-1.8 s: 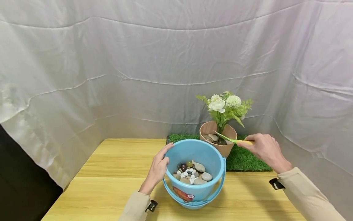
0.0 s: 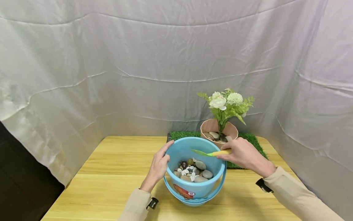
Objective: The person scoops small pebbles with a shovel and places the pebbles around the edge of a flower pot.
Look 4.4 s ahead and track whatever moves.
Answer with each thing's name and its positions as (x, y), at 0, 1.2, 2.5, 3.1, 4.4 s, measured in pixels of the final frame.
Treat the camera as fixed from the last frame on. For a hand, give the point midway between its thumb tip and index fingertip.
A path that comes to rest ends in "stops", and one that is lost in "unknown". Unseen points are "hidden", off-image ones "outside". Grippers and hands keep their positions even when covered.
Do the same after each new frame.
green shovel with yellow handle: (207, 154) (206, 168) (204, 158) (203, 153) (202, 151)
oval beige pebble: (200, 165) (199, 163) (194, 154) (188, 148) (187, 145)
right hand: (219, 157) (215, 163) (215, 162) (214, 155) (214, 154)

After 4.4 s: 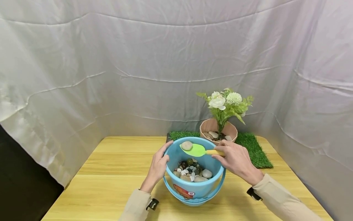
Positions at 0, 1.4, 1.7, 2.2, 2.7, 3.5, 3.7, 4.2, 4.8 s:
green shovel with yellow handle: (202, 151) (226, 133) (224, 133) (223, 134) (223, 134) (222, 134) (222, 133) (220, 133) (214, 133)
oval beige pebble: (187, 145) (213, 128) (212, 129) (212, 130) (212, 131) (209, 130) stops
right hand: (214, 154) (235, 137) (233, 136) (231, 137) (231, 136) (230, 135) (230, 135) (230, 137) (227, 141)

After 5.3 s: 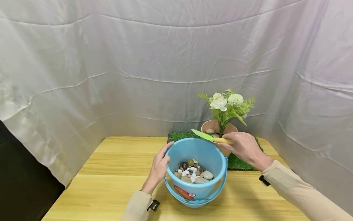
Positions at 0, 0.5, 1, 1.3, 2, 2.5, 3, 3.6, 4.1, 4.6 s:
green shovel with yellow handle: (210, 138) (204, 144) (202, 159) (204, 163) (207, 170) (208, 170) (207, 170) (206, 170) (206, 170) (204, 163)
rounded pale gray pebble: (208, 175) (208, 175) (208, 175) (208, 175) (205, 166) (204, 165) (204, 166) (204, 166) (204, 167) (192, 157)
right hand: (222, 143) (217, 149) (215, 157) (212, 161) (215, 164) (216, 162) (212, 164) (211, 164) (213, 166) (216, 163)

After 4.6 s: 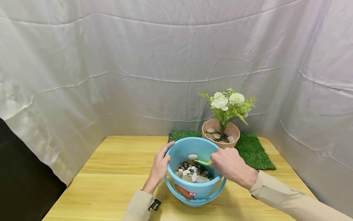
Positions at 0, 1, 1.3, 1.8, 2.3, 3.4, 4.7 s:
green shovel with yellow handle: (205, 163) (200, 162) (203, 165) (201, 168) (195, 164) (200, 156) (202, 153)
rounded pale gray pebble: (193, 157) (184, 171) (184, 171) (183, 170) (182, 161) (187, 154) (187, 150)
right hand: (217, 163) (211, 163) (217, 163) (212, 167) (206, 163) (211, 156) (214, 153)

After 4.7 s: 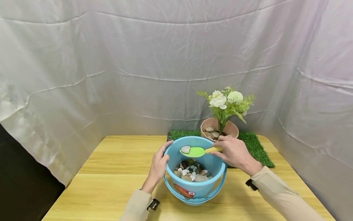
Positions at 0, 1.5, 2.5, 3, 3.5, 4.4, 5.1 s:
green shovel with yellow handle: (201, 152) (210, 145) (226, 133) (225, 135) (226, 135) (220, 131) (214, 135)
rounded pale gray pebble: (185, 149) (192, 141) (212, 129) (211, 132) (206, 133) stops
right hand: (213, 151) (224, 145) (239, 137) (236, 137) (237, 137) (234, 136) (229, 140)

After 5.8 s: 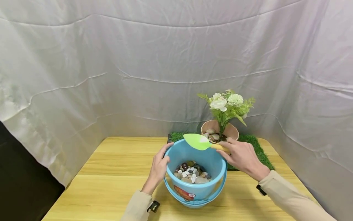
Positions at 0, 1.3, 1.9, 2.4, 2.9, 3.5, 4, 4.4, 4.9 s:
green shovel with yellow handle: (205, 144) (199, 168) (193, 166) (192, 166) (192, 167) (189, 167) (192, 170) (194, 161) (199, 156)
brownish tan pebble: (186, 180) (186, 180) (186, 180) (186, 180) (177, 173) (179, 177) (177, 173) (177, 163) (183, 154)
right hand: (220, 149) (212, 167) (204, 162) (199, 161) (203, 165) (199, 163) (201, 166) (204, 160) (210, 156)

